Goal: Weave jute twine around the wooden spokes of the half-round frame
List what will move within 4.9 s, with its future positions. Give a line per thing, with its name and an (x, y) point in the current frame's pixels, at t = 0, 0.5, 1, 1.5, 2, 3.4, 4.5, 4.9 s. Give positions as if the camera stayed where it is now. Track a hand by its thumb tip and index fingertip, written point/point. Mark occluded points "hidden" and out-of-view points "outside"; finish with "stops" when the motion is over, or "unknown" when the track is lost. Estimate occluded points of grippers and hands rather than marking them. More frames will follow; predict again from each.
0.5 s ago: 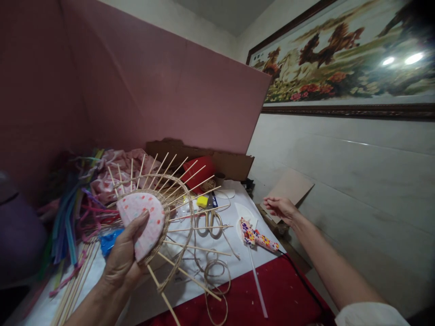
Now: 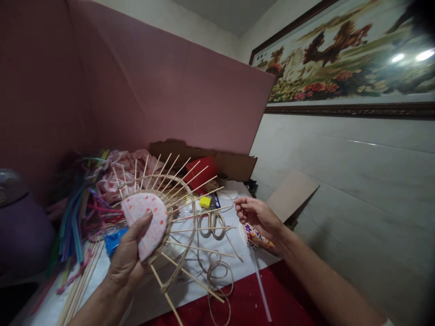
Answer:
half-round pink frame with wooden spokes: (159, 218) (159, 217) (158, 217) (159, 218) (160, 217) (157, 215) (198, 218) (235, 249)
long strand of jute twine: (217, 267) (218, 268) (213, 276) (239, 269) (230, 262) (259, 299) (259, 275) (270, 285)
left hand: (155, 218)/(157, 208) (156, 218)/(158, 209) (156, 218)/(158, 209) (156, 218)/(159, 211) (158, 217)/(159, 211) (152, 215)/(151, 206) (191, 215)/(196, 209) (226, 235)/(234, 235)
right hand: (242, 205)/(238, 204) (268, 202)/(268, 205) (202, 264)/(195, 247) (226, 244)/(223, 252) (232, 271)/(224, 269) (253, 265)/(242, 242) (245, 237)/(244, 249) (247, 248)/(251, 255)

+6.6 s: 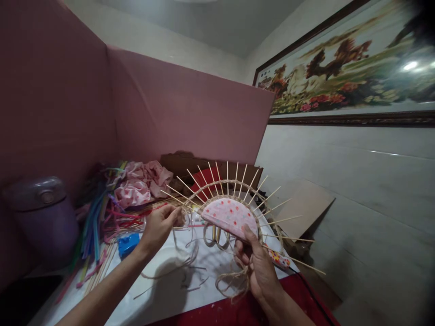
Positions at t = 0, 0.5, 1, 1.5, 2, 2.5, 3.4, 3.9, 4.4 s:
half-round pink frame with wooden spokes: (234, 205) (246, 203) (258, 202) (254, 204) (246, 203) (226, 203) (184, 189) (182, 198) (189, 198)
long strand of jute twine: (232, 282) (248, 272) (252, 278) (251, 291) (246, 289) (218, 282) (223, 264) (225, 273) (228, 283)
left hand: (182, 208)/(179, 216) (146, 211)/(143, 221) (186, 207)/(186, 199) (199, 201)/(198, 202) (192, 202)/(193, 204) (219, 221)/(228, 221) (186, 196)/(184, 198) (181, 201)/(178, 202) (227, 258)/(238, 259)

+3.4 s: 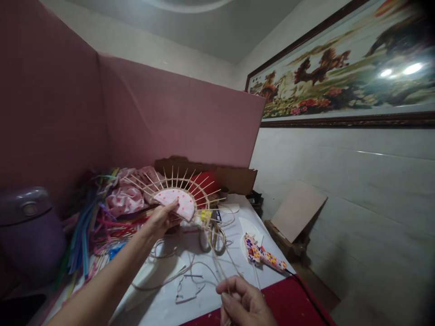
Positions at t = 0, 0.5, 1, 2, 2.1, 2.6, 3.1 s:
half-round pink frame with wooden spokes: (178, 196) (176, 204) (181, 205) stops
long strand of jute twine: (219, 272) (221, 281) (224, 291) (199, 267) (198, 272) (220, 277) (196, 252)
left hand: (181, 202)/(179, 205) (176, 207)/(173, 208) (223, 265)/(234, 266) (207, 222)/(208, 226) (208, 226)/(208, 230) (216, 279)/(231, 253) (130, 186)/(139, 193)

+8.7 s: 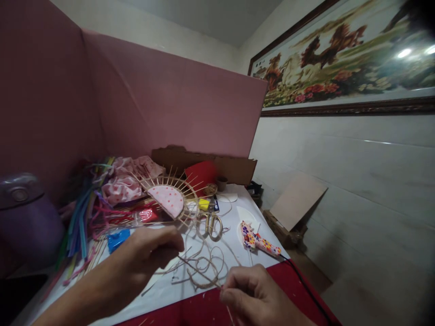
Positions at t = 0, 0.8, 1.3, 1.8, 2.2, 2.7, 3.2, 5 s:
half-round pink frame with wooden spokes: (171, 195) (171, 195) (170, 184) (169, 171) (178, 185) (162, 196) (144, 209) hidden
long strand of jute twine: (202, 270) (195, 264) (202, 260) (207, 259) (203, 244) (196, 250) (201, 236) (192, 256)
left hand: (183, 250)/(182, 264) (163, 209)/(160, 207) unknown
right hand: (216, 297)/(222, 315) (197, 272)/(191, 293) (184, 316)/(190, 323) (210, 299)/(209, 312) (213, 230)/(213, 210) (193, 238)/(195, 242) (171, 260)/(174, 275) (185, 165)/(184, 166)

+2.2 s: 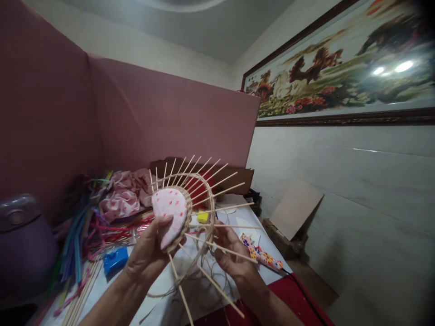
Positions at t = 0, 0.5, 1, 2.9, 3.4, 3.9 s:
half-round pink frame with wooden spokes: (184, 210) (170, 223) (153, 237) hidden (95, 238) (78, 253)
long strand of jute twine: (205, 263) (198, 269) (203, 254) (193, 274) (204, 280) (204, 278)
right hand: (216, 248)/(214, 225) (195, 257)/(197, 260) (174, 283)/(176, 299) (185, 178)/(183, 179) (203, 224)/(205, 232) (203, 239)/(205, 241)

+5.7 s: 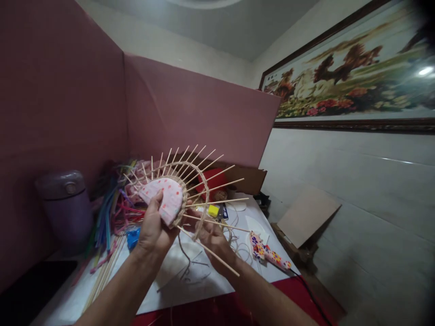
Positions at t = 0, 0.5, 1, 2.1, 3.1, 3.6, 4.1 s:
half-round pink frame with wooden spokes: (175, 192) (177, 198) (172, 208) (178, 211) (180, 215) (184, 212) (184, 212)
long strand of jute twine: (190, 258) (210, 253) (214, 268) (204, 267) (216, 263) (214, 235) (213, 234)
left hand: (166, 193)/(177, 188) (170, 200)/(178, 196) (166, 211)/(173, 207) (171, 213)/(177, 211) (183, 225)/(184, 218) (186, 226)/(186, 220) (187, 225)/(188, 221)
right hand: (195, 223)/(185, 215) (203, 243)/(202, 253) (216, 264)/(215, 274) (205, 293)/(194, 286) (216, 274)/(207, 256) (222, 269)/(206, 258) (222, 267)/(209, 257)

